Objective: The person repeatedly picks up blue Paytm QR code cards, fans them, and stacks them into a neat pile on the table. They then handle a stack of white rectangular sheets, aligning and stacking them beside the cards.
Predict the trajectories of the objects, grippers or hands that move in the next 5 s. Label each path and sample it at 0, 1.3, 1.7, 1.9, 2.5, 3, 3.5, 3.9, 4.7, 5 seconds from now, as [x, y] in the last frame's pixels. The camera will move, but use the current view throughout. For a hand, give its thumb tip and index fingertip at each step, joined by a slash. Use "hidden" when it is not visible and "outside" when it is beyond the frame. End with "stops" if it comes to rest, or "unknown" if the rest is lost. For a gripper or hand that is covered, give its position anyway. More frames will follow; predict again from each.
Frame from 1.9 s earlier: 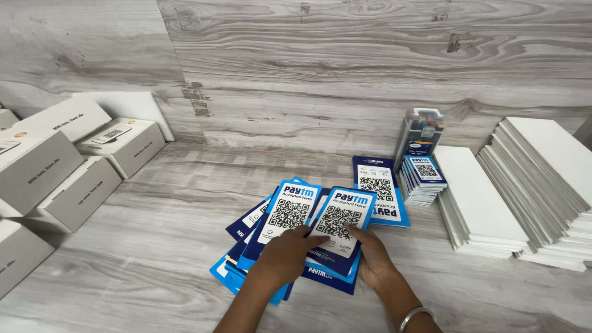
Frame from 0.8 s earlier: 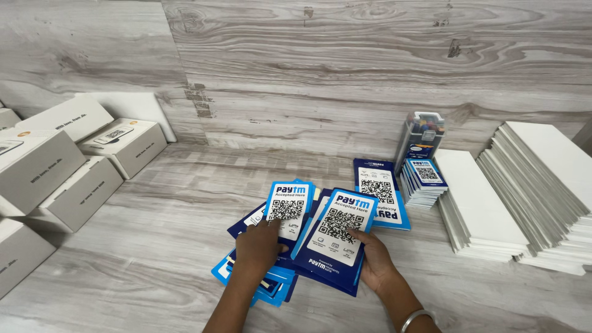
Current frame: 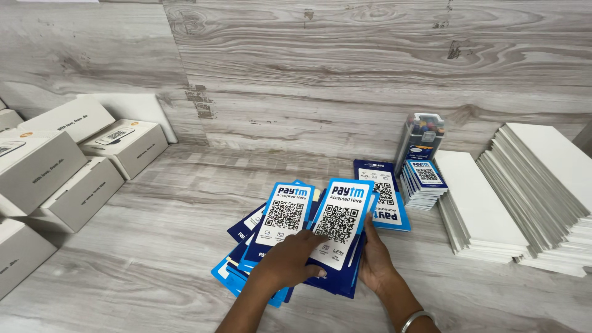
stack of blue Paytm QR cards: [340, 240] [338, 240] [349, 243] [348, 240] [355, 217] [350, 220] [348, 214] [350, 212] [345, 211] [339, 207]
blue Paytm QR card: [338, 227] [338, 239] hidden hidden hidden hidden hidden hidden hidden hidden
blue Paytm QR card: [281, 222] [287, 195] [333, 228] [333, 220] hidden hidden hidden hidden hidden hidden
left hand: [323, 278]/[326, 239] [286, 226]/[275, 203] [329, 277]/[331, 243] [328, 247]/[306, 202] [328, 236]/[315, 183] [326, 231]/[324, 201] [322, 226]/[317, 207] [322, 230]/[317, 216] [322, 232]/[319, 209] [317, 229]/[315, 217]
right hand: [369, 216]/[348, 222] [347, 230]/[342, 226] [346, 225]/[342, 222] [349, 226]/[345, 219] [355, 216]/[354, 209] [355, 213]/[360, 203] [354, 218]/[355, 210] [379, 217]/[381, 201] [355, 225]/[379, 208] [352, 227]/[375, 208]

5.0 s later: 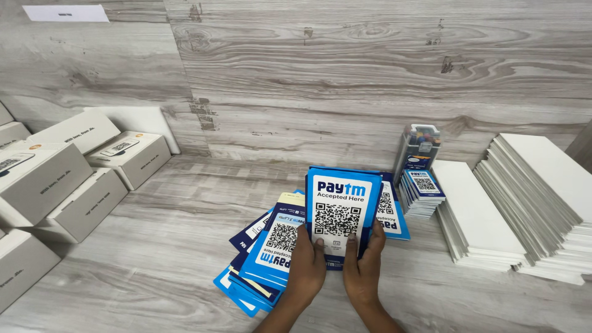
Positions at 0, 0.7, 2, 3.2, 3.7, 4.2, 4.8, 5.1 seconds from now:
stack of blue Paytm QR cards: [339, 217] [336, 211] [320, 206] [381, 201] stops
Paytm QR card with yellow strip: [279, 238] [279, 238] [279, 238] [279, 238] [292, 233] [293, 230] [294, 230] [306, 220]
left hand: [319, 239]/[317, 227] [314, 237]/[314, 226] [311, 230]/[309, 222] [321, 240]/[322, 232] [315, 248]/[311, 221] [300, 285]/[287, 228] [295, 262]/[284, 227] [300, 245]/[294, 225]
right hand: [353, 237]/[375, 219] [349, 236]/[365, 222] [338, 242]/[335, 243] [391, 230]/[387, 225] [390, 235]/[410, 230] [349, 231]/[337, 225] [340, 239]/[331, 233] [344, 233]/[330, 234]

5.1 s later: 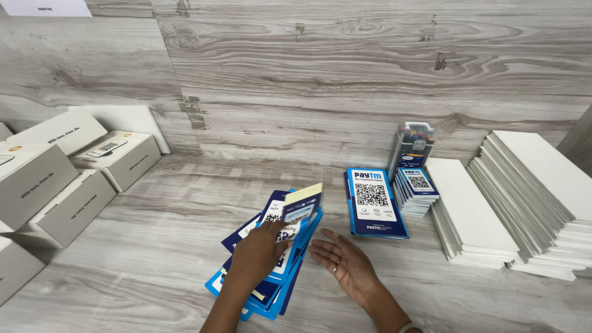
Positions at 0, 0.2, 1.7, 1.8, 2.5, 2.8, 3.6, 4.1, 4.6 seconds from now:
Paytm QR card with yellow strip: [295, 220] [327, 230] [327, 244] [327, 245] hidden hidden hidden hidden hidden
blue Paytm QR card: [275, 211] [275, 211] [276, 230] [274, 224] [330, 240] [330, 238] [325, 241] stops
left hand: [292, 245]/[285, 225] [316, 256]/[313, 231] [277, 247]/[276, 239] [278, 236]/[276, 236] [328, 269]/[338, 263] [320, 258]/[322, 249] [285, 291]/[275, 238] [281, 274]/[267, 236] [280, 274]/[271, 236]
right hand: [336, 232]/[322, 233] [349, 223]/[321, 232] [334, 250]/[331, 240] [334, 251]/[330, 242] [339, 234]/[328, 238] [333, 244]/[330, 239] stops

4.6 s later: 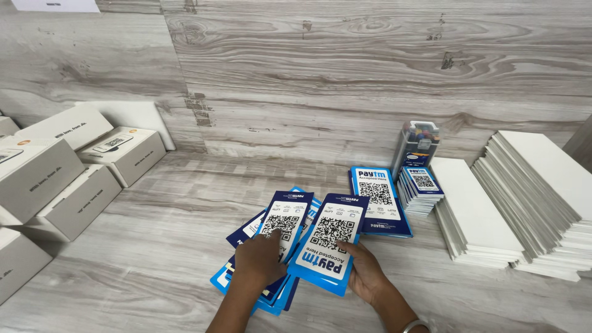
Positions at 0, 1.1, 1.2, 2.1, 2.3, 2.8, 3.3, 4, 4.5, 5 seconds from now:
blue Paytm QR card: [278, 230] [331, 237] [331, 238] [329, 241] [329, 241] [331, 242] [329, 242] [329, 241] [334, 244] [338, 239]
blue Paytm QR card: hidden [285, 234] [285, 234] [285, 234] [289, 232] [289, 233] [288, 232] [284, 223] [318, 217] [304, 209]
left hand: [283, 271]/[275, 233] [315, 272]/[334, 255] [322, 290]/[328, 257] [281, 287]/[281, 237] [280, 280]/[281, 236] [281, 289]/[281, 238] [277, 279]/[290, 238] [269, 248]/[274, 232] [310, 253]/[314, 233] [318, 260]/[324, 231]

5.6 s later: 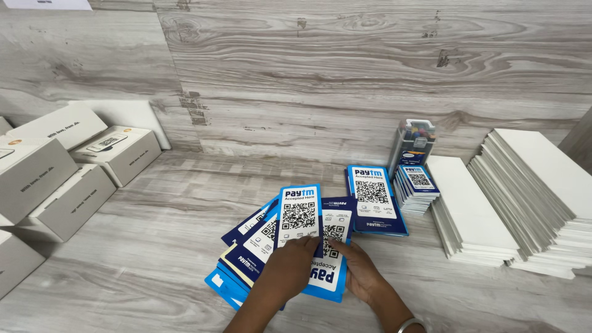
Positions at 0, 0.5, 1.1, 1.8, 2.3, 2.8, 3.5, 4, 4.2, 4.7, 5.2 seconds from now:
blue Paytm QR card: [299, 220] [322, 228] [323, 233] [323, 233] [324, 233] [333, 231] hidden hidden hidden hidden hidden
blue Paytm QR card: [264, 240] [264, 240] [282, 233] [279, 236] [277, 236] [291, 215] [322, 246] [321, 245] [320, 246] [319, 246] hidden
blue Paytm QR card: hidden hidden hidden hidden hidden hidden [273, 240] [271, 240] [269, 240] [257, 225] [312, 238]
left hand: [305, 261]/[317, 238] [335, 282]/[334, 260] [288, 251]/[277, 217] [284, 273]/[255, 234] [272, 246]/[252, 228] [271, 220]/[265, 202] [280, 268]/[249, 232] [277, 266]/[241, 238] [272, 258]/[238, 236] [241, 220]/[231, 204] [290, 232]/[287, 216]

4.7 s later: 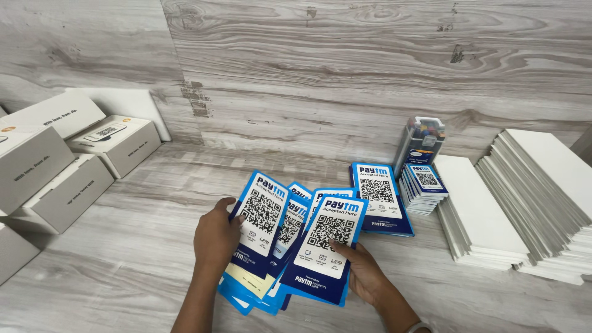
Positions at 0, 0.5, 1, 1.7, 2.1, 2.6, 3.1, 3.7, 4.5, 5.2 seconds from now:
blue Paytm QR card: [259, 221] [315, 236] [323, 244] [322, 245] [321, 245] [324, 246] hidden hidden hidden hidden
Paytm QR card with yellow strip: [280, 242] [280, 242] [278, 239] [267, 224] [263, 218] [279, 206] [324, 246] [326, 247] [323, 245] [336, 262]
blue Paytm QR card: hidden hidden hidden [293, 227] [293, 227] [293, 227] [293, 227] [271, 234] [257, 197] [305, 222]
left hand: [243, 216]/[232, 199] [293, 230]/[290, 213] [284, 261]/[253, 225] [253, 223]/[245, 219] [240, 213]/[240, 210] [255, 205]/[249, 191] [304, 237]/[301, 222] [279, 255]/[243, 227] [233, 206]/[236, 191] [286, 224]/[279, 204]
right hand: [332, 240]/[328, 240] [342, 229]/[328, 237] [333, 239]/[328, 239] [333, 238]/[326, 238] [332, 238]/[328, 241] [334, 238]/[329, 239] [331, 237]/[325, 239] [333, 240]/[326, 240] [331, 239]/[326, 239] [342, 226]/[327, 235]

